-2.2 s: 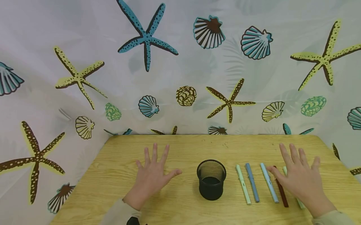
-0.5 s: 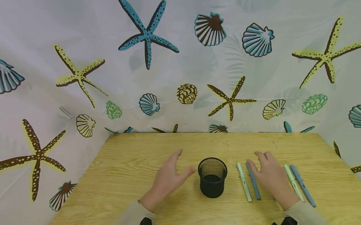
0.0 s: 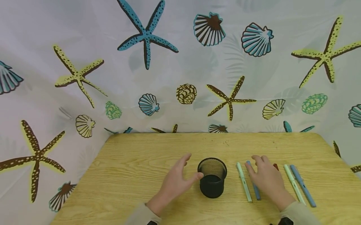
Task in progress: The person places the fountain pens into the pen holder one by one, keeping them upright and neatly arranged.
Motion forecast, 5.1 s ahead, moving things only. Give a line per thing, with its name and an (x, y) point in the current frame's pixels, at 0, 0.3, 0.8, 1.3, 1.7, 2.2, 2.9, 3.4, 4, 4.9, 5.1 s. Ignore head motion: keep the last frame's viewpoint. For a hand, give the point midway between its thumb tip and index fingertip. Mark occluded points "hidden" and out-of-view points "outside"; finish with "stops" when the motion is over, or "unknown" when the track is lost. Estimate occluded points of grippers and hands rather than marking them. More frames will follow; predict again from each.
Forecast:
pale green fountain pen: (244, 182) (244, 182) (244, 182) (244, 182) (243, 181) (242, 177) (239, 167) (237, 158) (232, 149) (223, 153) (224, 156)
left hand: (186, 158) (190, 160) (195, 160) (198, 161) stops
right hand: (231, 156) (227, 161) (224, 163) (223, 166) (224, 167) (223, 161) (220, 150) (219, 143) (217, 136) (209, 142) (210, 144)

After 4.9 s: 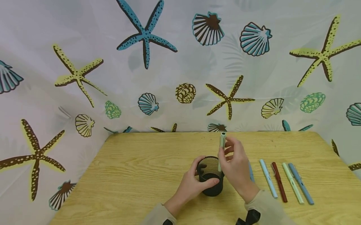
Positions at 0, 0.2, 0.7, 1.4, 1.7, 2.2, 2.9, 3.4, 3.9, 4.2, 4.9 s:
pale green fountain pen: (222, 152) (222, 155) (222, 161) (214, 167) stops
right hand: (208, 140) (209, 143) (211, 147) (219, 149) (223, 149) (229, 150) (232, 156) (231, 162) (232, 164) (232, 165) (230, 155)

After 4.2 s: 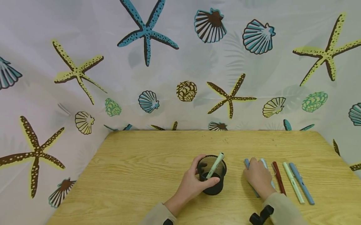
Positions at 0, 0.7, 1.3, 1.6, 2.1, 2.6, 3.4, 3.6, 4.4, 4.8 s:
steel blue fountain pen: (252, 178) (250, 172) (248, 168) (246, 164) (243, 160) (238, 154) (230, 149) (228, 151) (224, 158) (223, 162)
right hand: (233, 164) (231, 154) (230, 149) (229, 147) (227, 143) (224, 139) (218, 136) (216, 138) (214, 146) (213, 149)

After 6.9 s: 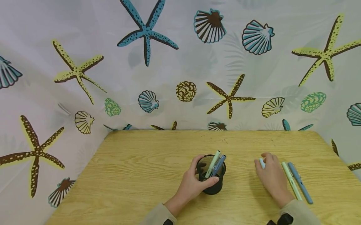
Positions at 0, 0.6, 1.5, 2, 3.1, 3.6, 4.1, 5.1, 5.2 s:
light blue fountain pen: (269, 178) (268, 177) (267, 177) (266, 174) (259, 167) (256, 162) (250, 156) (237, 153) (236, 152)
right hand: (241, 152) (243, 157) (246, 163) (245, 162) (239, 151) (238, 148) (233, 145) (224, 142) (223, 142)

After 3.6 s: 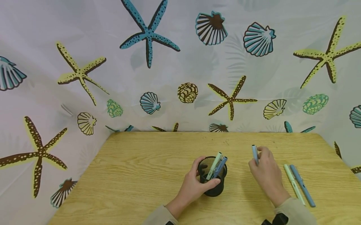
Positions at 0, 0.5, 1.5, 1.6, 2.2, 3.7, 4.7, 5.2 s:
light blue fountain pen: (257, 164) (252, 158) (238, 154) (237, 154) (229, 156) (221, 171) stops
right hand: (239, 150) (234, 146) (225, 143) (224, 143) (218, 145) (218, 154) (235, 153) (248, 158)

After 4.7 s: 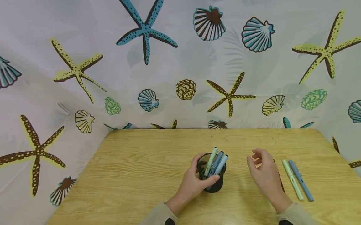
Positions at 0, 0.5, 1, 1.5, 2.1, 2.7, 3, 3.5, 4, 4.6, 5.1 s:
dark red fountain pen: (280, 179) (280, 179) (280, 179) (280, 179) (278, 179) (278, 178) (278, 177) (278, 176) (277, 173) (270, 167) (265, 165)
right hand: (233, 149) (246, 154) (252, 156) (254, 158) (254, 162) (254, 164) (255, 163) (256, 158) (255, 154) (251, 149) (246, 148)

